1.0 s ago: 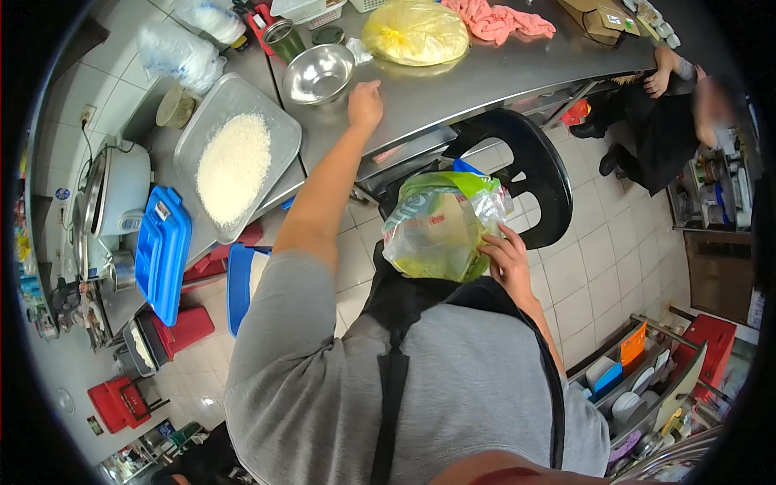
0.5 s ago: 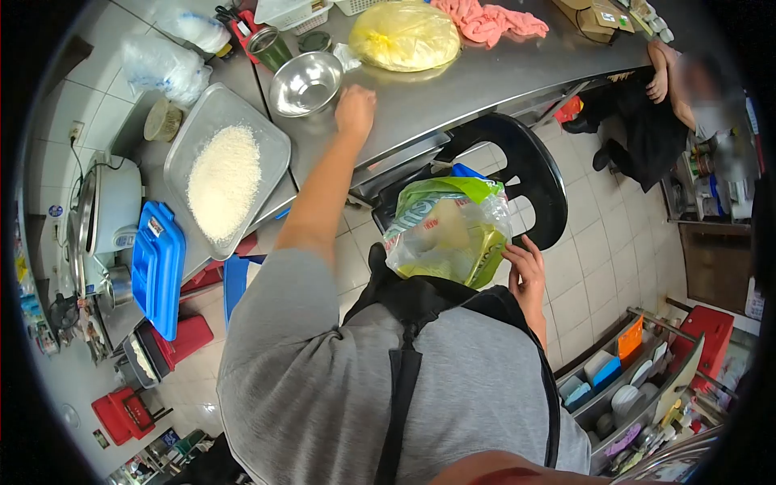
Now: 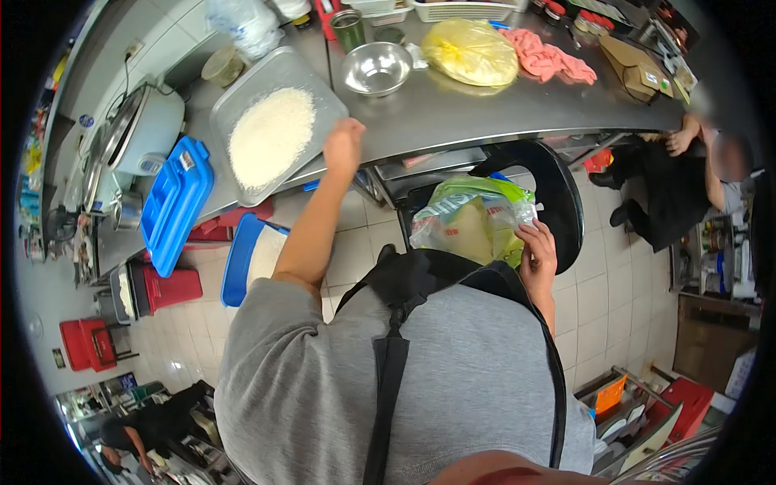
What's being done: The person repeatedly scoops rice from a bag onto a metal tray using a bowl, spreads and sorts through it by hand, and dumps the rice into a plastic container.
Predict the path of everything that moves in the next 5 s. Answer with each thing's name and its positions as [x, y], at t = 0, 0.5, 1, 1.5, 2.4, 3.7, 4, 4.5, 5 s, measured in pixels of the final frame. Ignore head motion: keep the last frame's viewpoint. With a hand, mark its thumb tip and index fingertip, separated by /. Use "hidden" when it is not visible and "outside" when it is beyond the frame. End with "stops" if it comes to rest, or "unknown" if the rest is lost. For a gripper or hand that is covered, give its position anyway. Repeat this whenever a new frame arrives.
rectangular metal tray: [276, 126] [274, 126] [265, 131] [259, 124] [257, 124] [259, 131] [259, 132] [261, 138] [267, 199]
left hand: [357, 128]/[355, 127] [298, 174]/[296, 171] [270, 171]/[252, 152] [307, 127]/[301, 106] [277, 134]/[272, 120] [311, 135]/[303, 117] [293, 175]/[294, 151] [228, 182]/[223, 180] [242, 255]/[240, 251]
right hand: [528, 248]/[519, 234] [468, 222]/[449, 211] [348, 146]/[352, 121] [344, 132]/[338, 108] [341, 130]/[333, 109] [345, 130]/[336, 110] [345, 130]/[336, 111] [345, 127]/[343, 109] [363, 191]/[365, 179]

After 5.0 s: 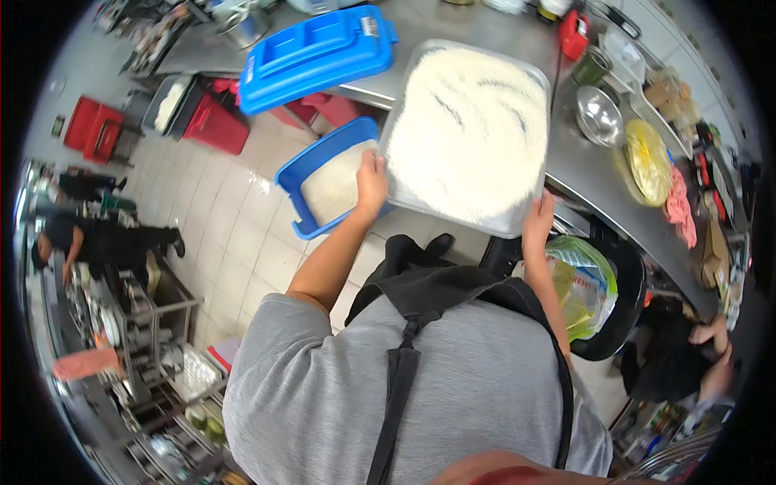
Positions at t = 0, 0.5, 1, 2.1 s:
rectangular metal tray: [468, 136] [367, 238] [332, 209] [387, 228]
left hand: [379, 158]/[376, 152] [308, 297]/[313, 295] [285, 253]/[292, 254] [299, 296]/[308, 276]
right hand: [535, 198]/[540, 189] [461, 271]/[459, 259] [405, 194]/[406, 189] [476, 257]/[479, 230]

